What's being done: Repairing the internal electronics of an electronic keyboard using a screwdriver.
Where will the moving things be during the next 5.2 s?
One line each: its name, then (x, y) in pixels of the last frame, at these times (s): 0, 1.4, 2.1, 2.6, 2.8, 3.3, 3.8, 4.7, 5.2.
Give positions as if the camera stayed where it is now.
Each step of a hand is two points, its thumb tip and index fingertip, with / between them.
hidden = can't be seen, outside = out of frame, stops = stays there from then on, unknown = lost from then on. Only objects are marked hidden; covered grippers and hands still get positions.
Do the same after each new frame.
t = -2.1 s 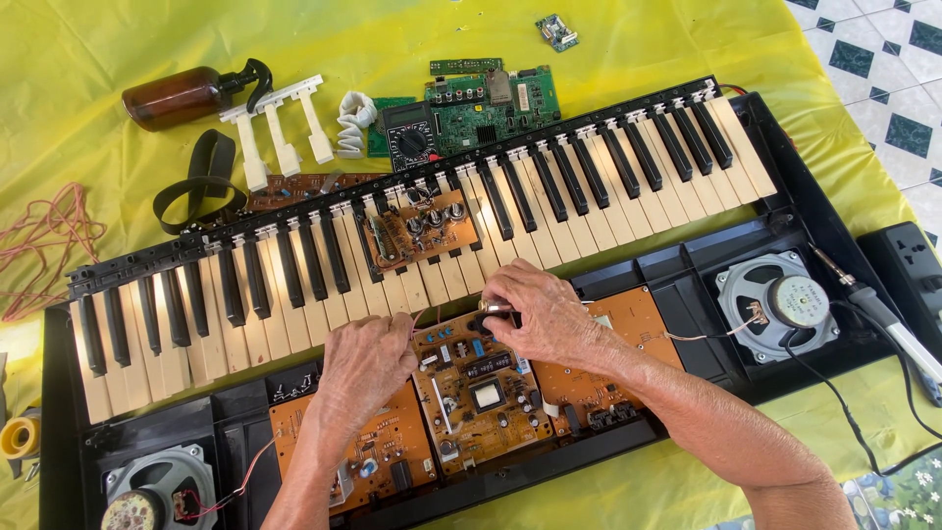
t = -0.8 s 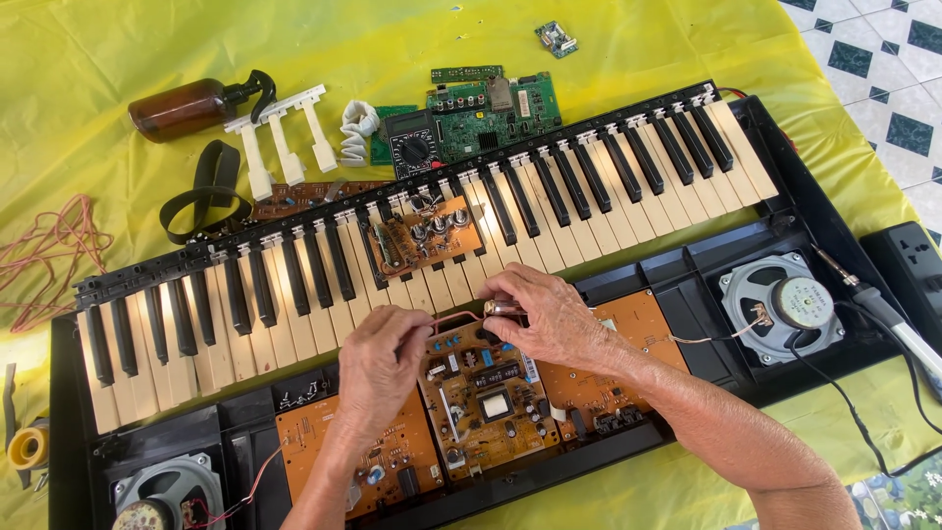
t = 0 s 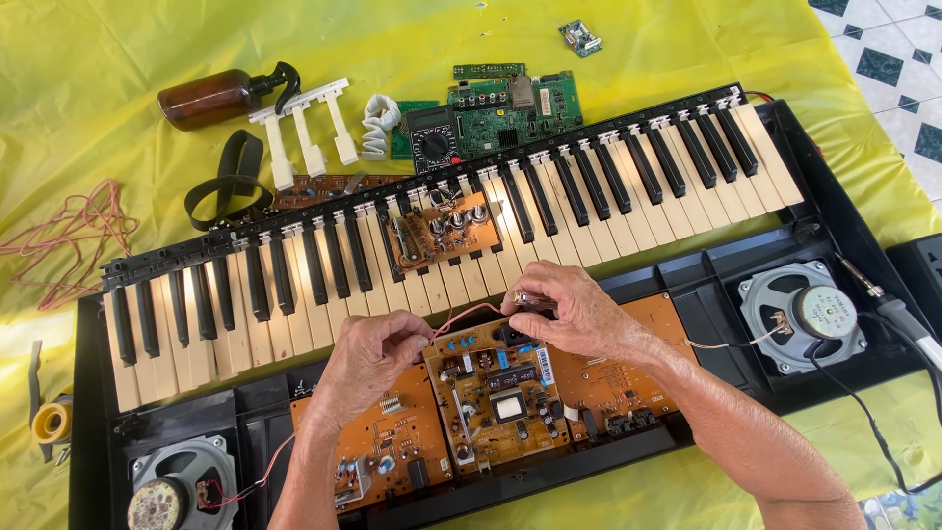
short pink twin wire: (468, 311) (460, 320) (467, 322) (466, 333) (464, 338) (466, 348) stops
left hand: (425, 342)/(433, 340) (426, 355)/(429, 345) (428, 338)/(432, 345) (427, 338)/(434, 352) (428, 350)/(436, 354) (430, 355)/(431, 356) (427, 355)/(429, 356) stops
right hand: (508, 316)/(511, 316) (511, 315)/(515, 316) (513, 315)/(517, 320) (517, 319)/(521, 322) (515, 322)/(522, 325) stops

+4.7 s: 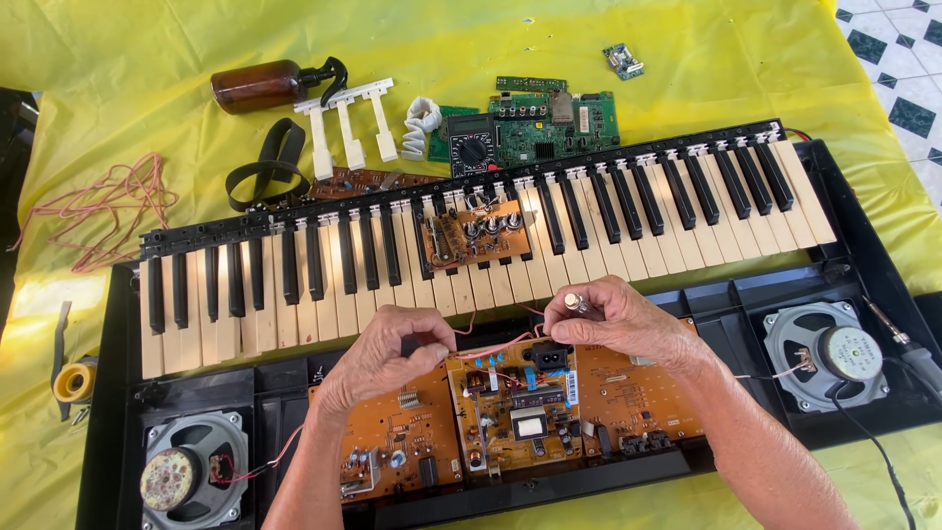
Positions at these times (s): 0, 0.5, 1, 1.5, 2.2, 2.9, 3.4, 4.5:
left hand: (450, 347)/(452, 358) (452, 343)/(449, 358) (452, 357)/(446, 362) (454, 345)/(452, 351) (453, 338)/(455, 328) (447, 343)/(450, 340) (435, 341)/(448, 333) (448, 345)/(453, 332)
right hand: (545, 331)/(552, 336) (545, 336)/(552, 339) (546, 338)/(553, 341) (548, 336)/(556, 339) (549, 329)/(555, 331) (550, 329)/(554, 332) (548, 326)/(555, 331) (544, 307)/(545, 313)

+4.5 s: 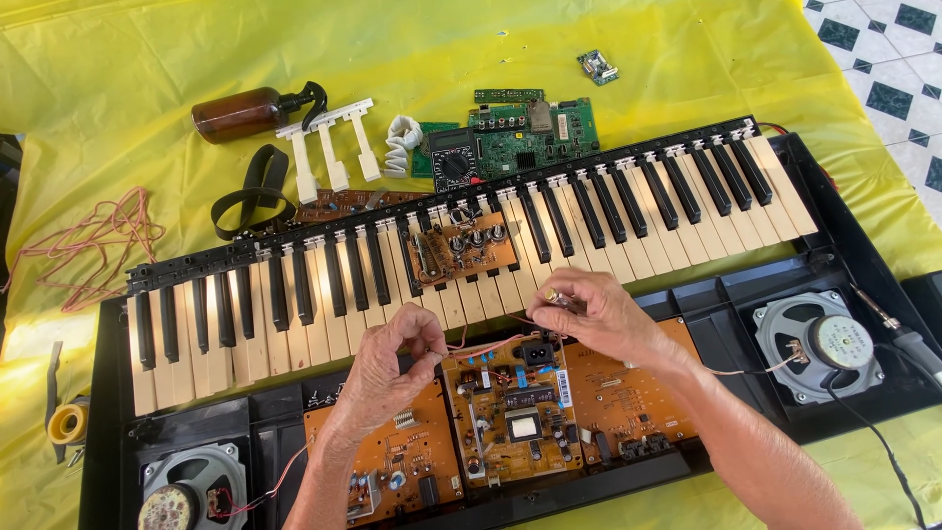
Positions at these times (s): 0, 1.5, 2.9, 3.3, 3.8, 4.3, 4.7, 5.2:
clear-handled tester screwdriver: (565, 300) (498, 342) (493, 352) (485, 350) (478, 350) (480, 332) (498, 335) (494, 336)
short pink twin wire: (487, 346) hidden hidden hidden (492, 386) (473, 362) (497, 384) hidden
left hand: (439, 359)/(442, 346) (446, 347)/(440, 326) (449, 355)/(451, 321) (456, 358)/(449, 327) (451, 361)/(449, 361) (452, 364)/(447, 361) (449, 368)/(442, 366) (446, 372)/(443, 368)
right hand: (531, 316)/(533, 322) (461, 356)/(469, 357) (440, 364)/(456, 358) (462, 364)/(469, 358) (460, 359)/(469, 355) (453, 341)/(458, 342) (458, 357)/(453, 355) (448, 367)/(450, 360)

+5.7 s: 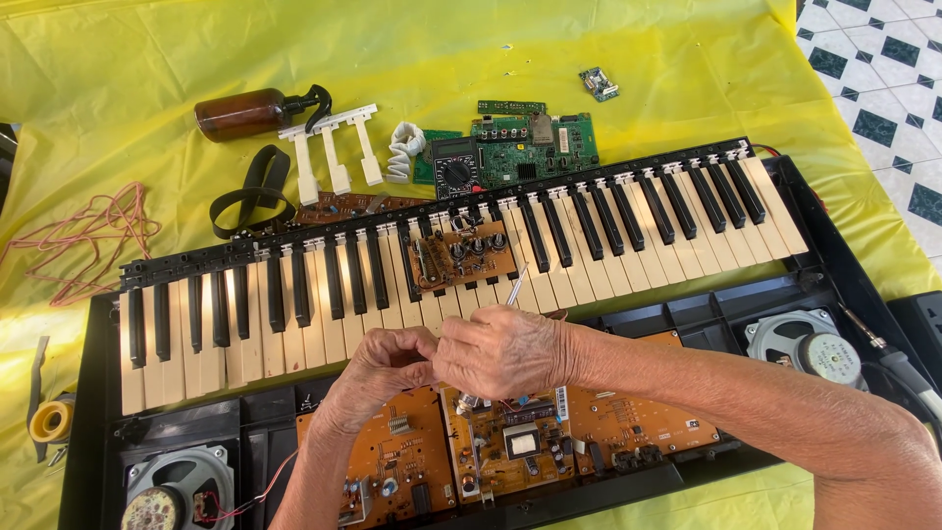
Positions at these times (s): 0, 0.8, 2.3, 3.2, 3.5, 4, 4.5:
clear-handled tester screwdriver: (492, 346) (489, 332) (483, 325) (460, 332) (488, 323) (522, 321) (556, 334)
left hand: (447, 382)/(444, 378) (449, 370)/(440, 371) (459, 364)/(448, 363) (444, 372)/(438, 370) (445, 363)/(447, 362) stops
right hand: (443, 373)/(457, 362) (456, 354)/(465, 346) (451, 355)/(468, 350) (449, 358)/(450, 360) (450, 351)/(453, 343) (494, 350)/(507, 330) (526, 358)/(520, 339)

